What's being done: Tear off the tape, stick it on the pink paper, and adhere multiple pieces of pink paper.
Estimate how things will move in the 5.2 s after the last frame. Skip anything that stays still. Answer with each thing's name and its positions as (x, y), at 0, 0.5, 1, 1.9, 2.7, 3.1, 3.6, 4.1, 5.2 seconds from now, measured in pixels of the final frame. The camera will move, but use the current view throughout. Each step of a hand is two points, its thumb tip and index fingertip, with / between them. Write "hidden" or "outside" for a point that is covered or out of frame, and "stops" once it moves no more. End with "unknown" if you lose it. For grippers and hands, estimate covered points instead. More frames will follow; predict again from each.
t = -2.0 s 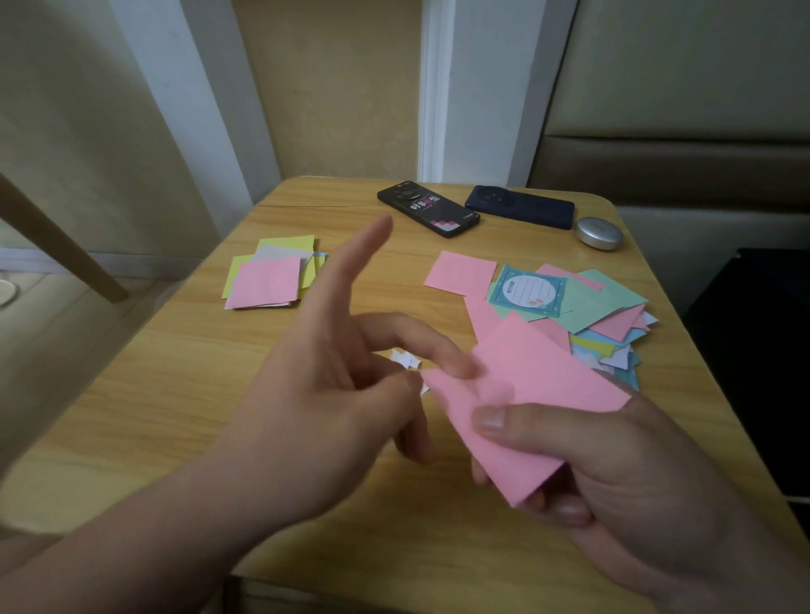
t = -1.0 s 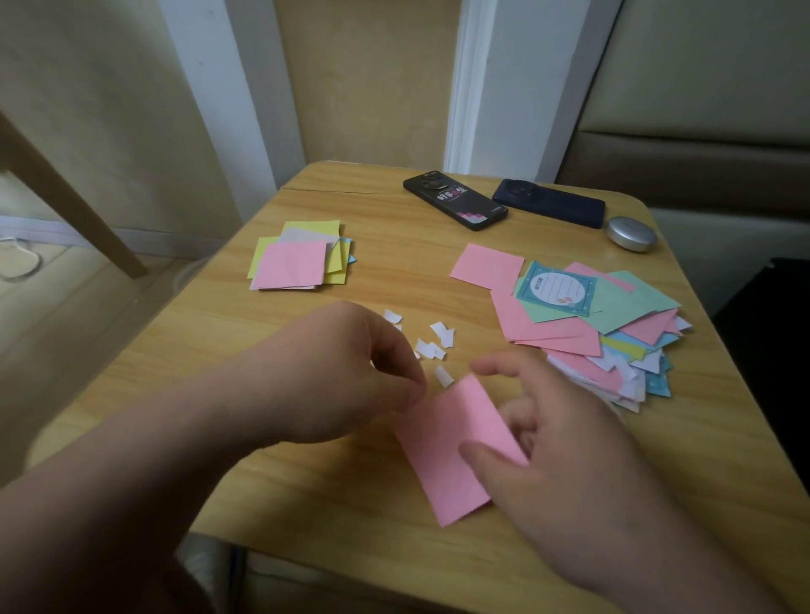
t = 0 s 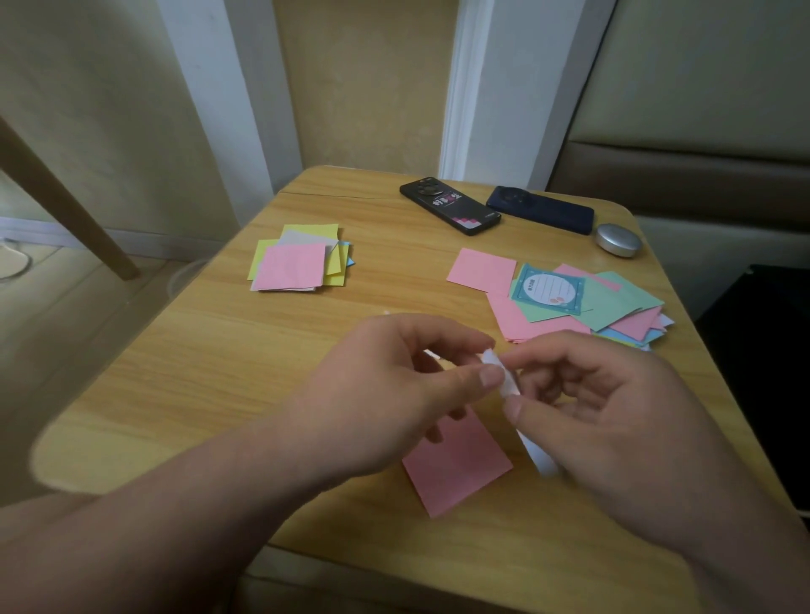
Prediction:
white tape roll: (525, 420) (474, 417) (489, 428) (477, 406) (604, 380) (583, 396) (552, 431) hidden hidden
small white tape piece: hidden hidden hidden hidden (409, 273) (484, 341) (536, 381) hidden hidden
left hand: (496, 373)/(498, 355) (505, 352)/(518, 332) (510, 349)/(528, 335) (490, 336)/(504, 333) (425, 300)/(436, 279) (497, 385)/(511, 359) (430, 284)/(564, 376) (466, 308)/(574, 374) (482, 337)/(592, 365)
right hand: (504, 406)/(498, 380) (481, 387)/(477, 345) (488, 364)/(472, 365) (464, 360)/(474, 386) (571, 348)/(558, 340) (536, 383)/(589, 242) (560, 402)/(562, 425) (565, 389)/(535, 395) (580, 384)/(544, 393)

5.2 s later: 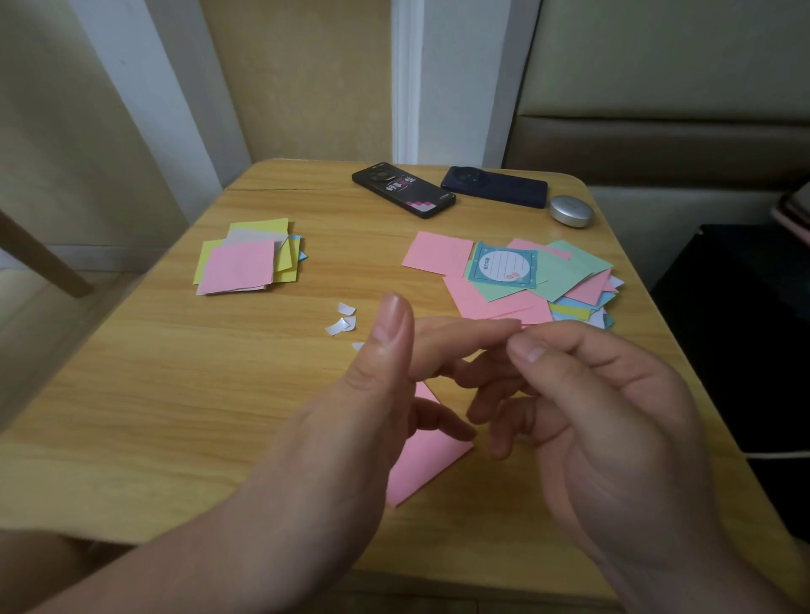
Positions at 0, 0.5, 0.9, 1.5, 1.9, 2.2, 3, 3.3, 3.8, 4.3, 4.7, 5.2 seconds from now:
pink square paper: (424, 448) (424, 448) (424, 448) (424, 448) (424, 448) (424, 448) (424, 448) (424, 448) (408, 449) (435, 425) (456, 371) (463, 407)
small white tape piece: hidden hidden (506, 341) (483, 373) (428, 321) (418, 325) (399, 331) (409, 340) stops
left hand: (396, 318)/(525, 336) (392, 312)/(519, 336) (386, 312)/(515, 335) (447, 347)/(493, 360) (314, 280)/(333, 237) (310, 269)/(311, 229) (316, 296)/(332, 299) (315, 307)/(325, 306) (335, 392)/(354, 344) (377, 418)/(361, 352) (396, 437)/(392, 357) (377, 386)/(366, 311)
right hand: (515, 356)/(479, 369) (513, 357)/(477, 363) (511, 362)/(479, 369) (504, 394)/(497, 412) (438, 324)/(442, 345) (392, 306)/(386, 312) (390, 326)/(387, 308) (409, 296)/(403, 291) (389, 451)/(420, 397) (411, 397)/(419, 401) (441, 337)/(441, 337) (429, 365)/(432, 339)

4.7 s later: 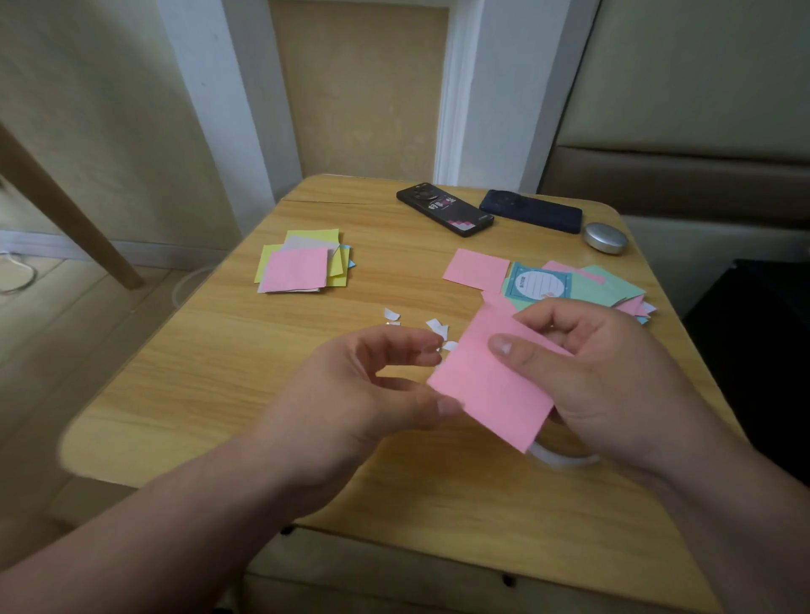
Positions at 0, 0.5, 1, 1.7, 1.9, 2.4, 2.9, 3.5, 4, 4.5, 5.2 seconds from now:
pink square paper: (500, 375) (509, 406) (469, 339) (507, 360) (511, 362) (505, 365) (512, 365) (497, 370) (479, 387) (448, 389) (483, 353)
left hand: (450, 425)/(445, 357) (441, 377)/(431, 313) (405, 352)/(391, 304) (427, 386)/(443, 321) (436, 384)/(451, 318) (437, 376)/(457, 326) (426, 369)/(472, 363) (399, 386)/(411, 215) (351, 356)/(337, 238) (400, 370)/(395, 398) (402, 365)/(429, 387)
right hand: (493, 341)/(491, 342) (486, 363)/(487, 342) (512, 312)/(468, 304) (472, 350)/(471, 347) (475, 345)/(471, 346) (471, 349)/(461, 365) (493, 389)/(477, 415) (443, 428)/(434, 415) unknown

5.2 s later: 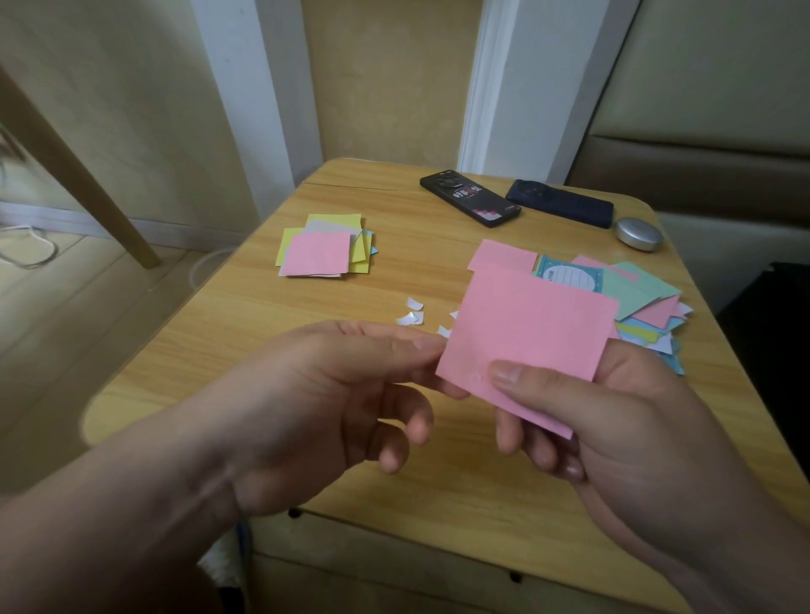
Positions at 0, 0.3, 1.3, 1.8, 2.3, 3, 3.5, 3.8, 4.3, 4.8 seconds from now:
pink square paper: (529, 348) (528, 350) (519, 347) (501, 364) (437, 448) (472, 442) (483, 439) stops
white tape roll: hidden hidden hidden hidden (572, 436) (575, 409) (561, 406) (521, 412) (517, 412) (522, 424)
left hand: (442, 357)/(468, 381) (448, 370)/(460, 385) (427, 350)/(452, 376) (445, 387)/(446, 393) (418, 406)/(408, 403) (440, 404)/(467, 395) (499, 337)/(511, 314) (518, 333)/(524, 314) (510, 339)/(517, 309) (544, 344)/(533, 325)
right hand: (503, 378)/(476, 414) (498, 379)/(493, 433) (491, 370)/(486, 426) (456, 380)/(470, 438) (510, 388)/(547, 396) (560, 404)/(538, 379) (526, 381)/(512, 331) (502, 388)/(485, 328) (498, 396)/(488, 315) (491, 365)/(475, 357)

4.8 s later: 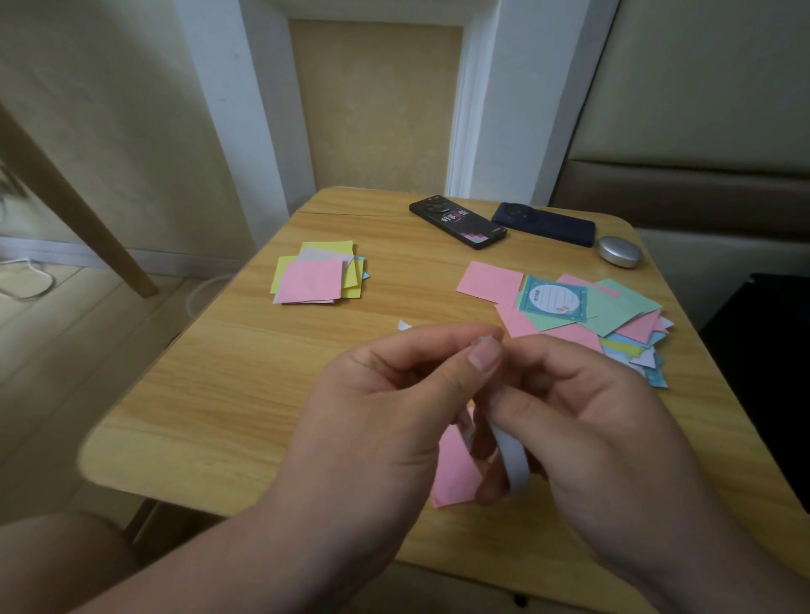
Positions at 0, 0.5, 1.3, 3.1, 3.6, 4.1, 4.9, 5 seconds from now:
white tape roll: (501, 443) (537, 409) (574, 373) hidden hidden hidden hidden hidden
small white tape piece: hidden hidden (418, 343) (522, 371) hidden hidden (522, 371) (522, 371)
left hand: (518, 366)/(509, 348) (476, 325)/(480, 320) (429, 376)/(431, 360) (410, 335)/(527, 376) (406, 350)/(528, 383) (443, 353)/(533, 367) (449, 354)/(533, 361) (472, 371)/(537, 363)
right hand: (470, 388)/(456, 381) (468, 348)/(454, 373) (546, 385)/(547, 319) unknown

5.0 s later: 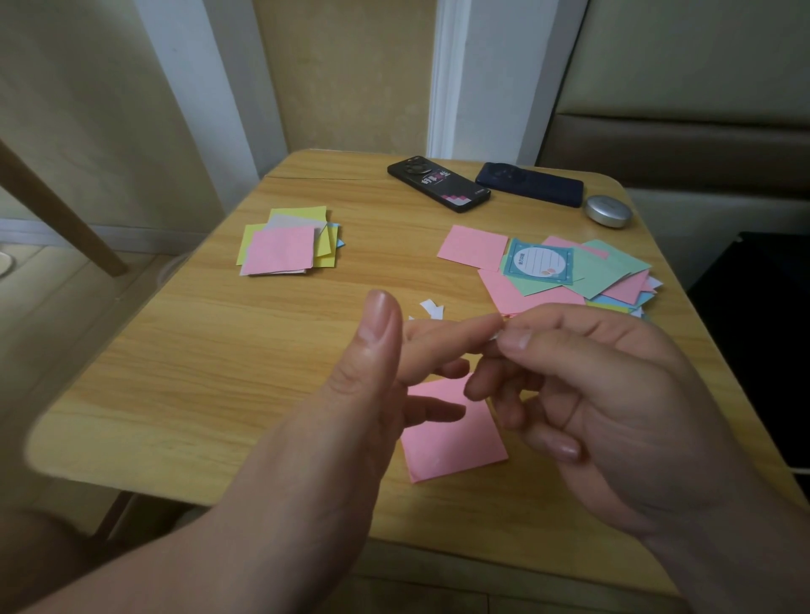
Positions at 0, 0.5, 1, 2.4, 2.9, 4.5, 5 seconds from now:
pink square paper: (454, 433) (454, 433) (454, 433) (468, 394) (501, 337) (548, 280) (519, 290)
left hand: (429, 335)/(515, 326) (367, 290)/(497, 348) (366, 315)/(375, 296) (430, 378)/(417, 309) (437, 348)/(410, 288) unknown
right hand: (503, 352)/(478, 371) (497, 364)/(499, 389) (492, 339)/(502, 363) (462, 369)/(492, 316) (455, 326)/(464, 317) (514, 318)/(497, 336) (510, 340)/(495, 352)

